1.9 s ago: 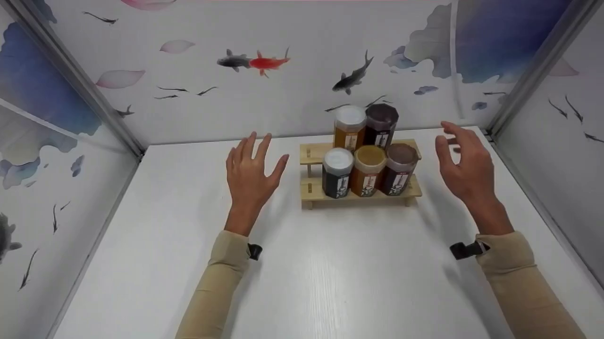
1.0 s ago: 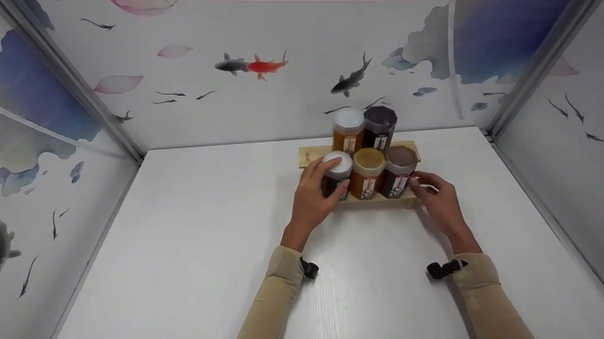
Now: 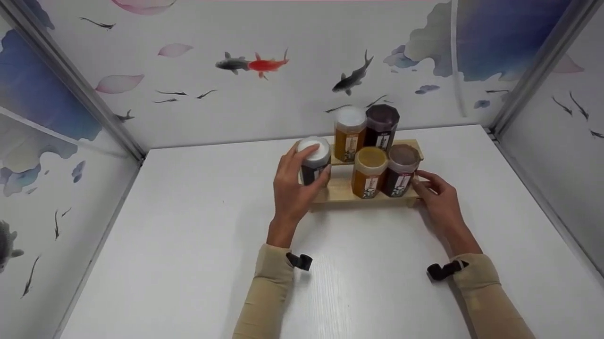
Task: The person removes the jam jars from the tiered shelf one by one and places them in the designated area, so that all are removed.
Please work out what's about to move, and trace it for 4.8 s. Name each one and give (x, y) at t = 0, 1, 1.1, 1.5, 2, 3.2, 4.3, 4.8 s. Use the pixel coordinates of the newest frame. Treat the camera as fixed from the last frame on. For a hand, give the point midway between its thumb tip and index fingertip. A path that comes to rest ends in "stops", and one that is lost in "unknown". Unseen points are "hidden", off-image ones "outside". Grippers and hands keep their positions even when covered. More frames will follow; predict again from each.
black jam jar with white lid: (314, 161) (278, 175) (278, 175) (279, 169) stops
orange jam jar with yellow lid: (369, 172) (369, 172) (369, 172) (369, 172) (369, 172) (368, 172) (365, 176) (352, 175)
left hand: (326, 159) (285, 169) (283, 169) (283, 167) (281, 162) (365, 182) (368, 181) (360, 179)

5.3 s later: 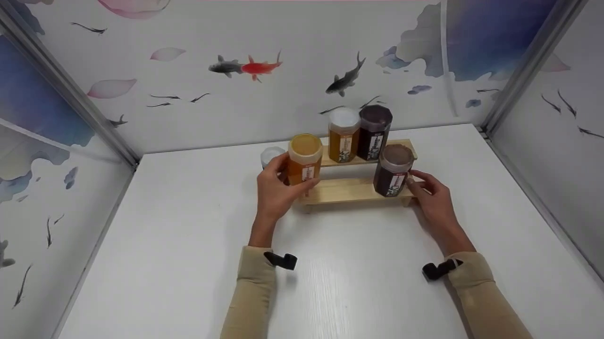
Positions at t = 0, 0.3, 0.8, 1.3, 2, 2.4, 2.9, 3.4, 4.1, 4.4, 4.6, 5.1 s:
orange jam jar with yellow lid: (305, 159) (271, 158) (235, 164) (247, 177) stops
dark red jam jar with brown lid: (394, 170) (394, 170) (394, 170) (394, 170) (394, 170) (394, 170) (394, 170) (394, 170) (392, 170) (388, 175) (376, 178) (326, 176)
left hand: (311, 166) (278, 162) (243, 168) (256, 181) (255, 179) (248, 157) (336, 168) (380, 176) (394, 176) (389, 182) (379, 183) (330, 182)

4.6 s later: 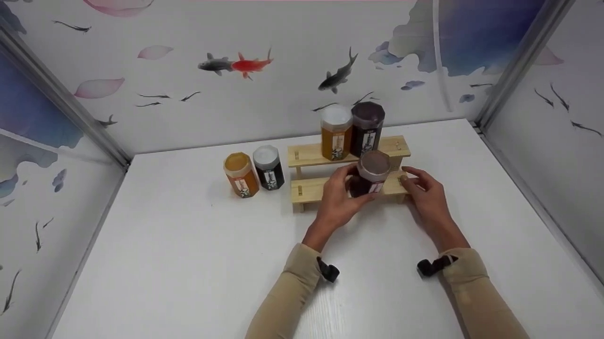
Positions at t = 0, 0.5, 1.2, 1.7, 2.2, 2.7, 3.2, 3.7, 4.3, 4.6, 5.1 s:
dark red jam jar with brown lid: (370, 175) (319, 174) (271, 184) (272, 190) stops
amber jam jar with white lid: (336, 133) (336, 133) (336, 133) (336, 133) (336, 133) (336, 133) (336, 133) (335, 133) (333, 139) (330, 155) (303, 155)
left hand: (372, 181) (323, 180) (277, 189) (279, 194) (281, 194) (280, 177) (325, 159) (338, 142) (337, 146) (336, 160) (309, 161)

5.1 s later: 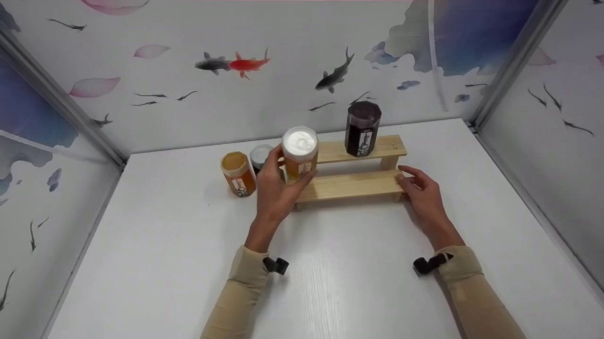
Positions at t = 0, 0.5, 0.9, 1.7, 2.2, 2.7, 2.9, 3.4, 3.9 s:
amber jam jar with white lid: (300, 153) (253, 165) (233, 178) (241, 196) stops
left hand: (307, 159) (262, 168) (244, 182) (252, 199) (251, 199) (250, 197) (251, 196) (243, 171) (306, 160)

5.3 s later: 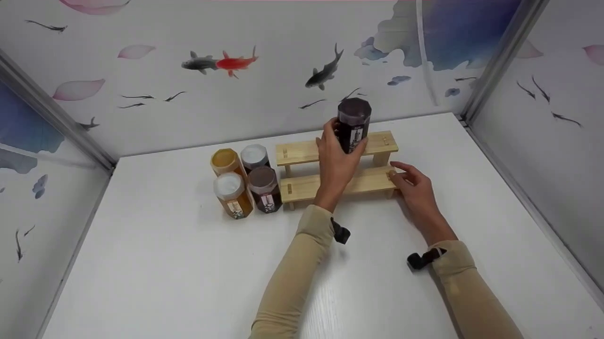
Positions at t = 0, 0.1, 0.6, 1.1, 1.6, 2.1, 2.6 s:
dark purple jam jar with dark lid: (352, 126) (352, 126) (346, 133) (335, 147) (311, 151) (269, 152) (227, 159)
left hand: (356, 130) (355, 130) (352, 137) (340, 149) (318, 156) (278, 155) (233, 162)

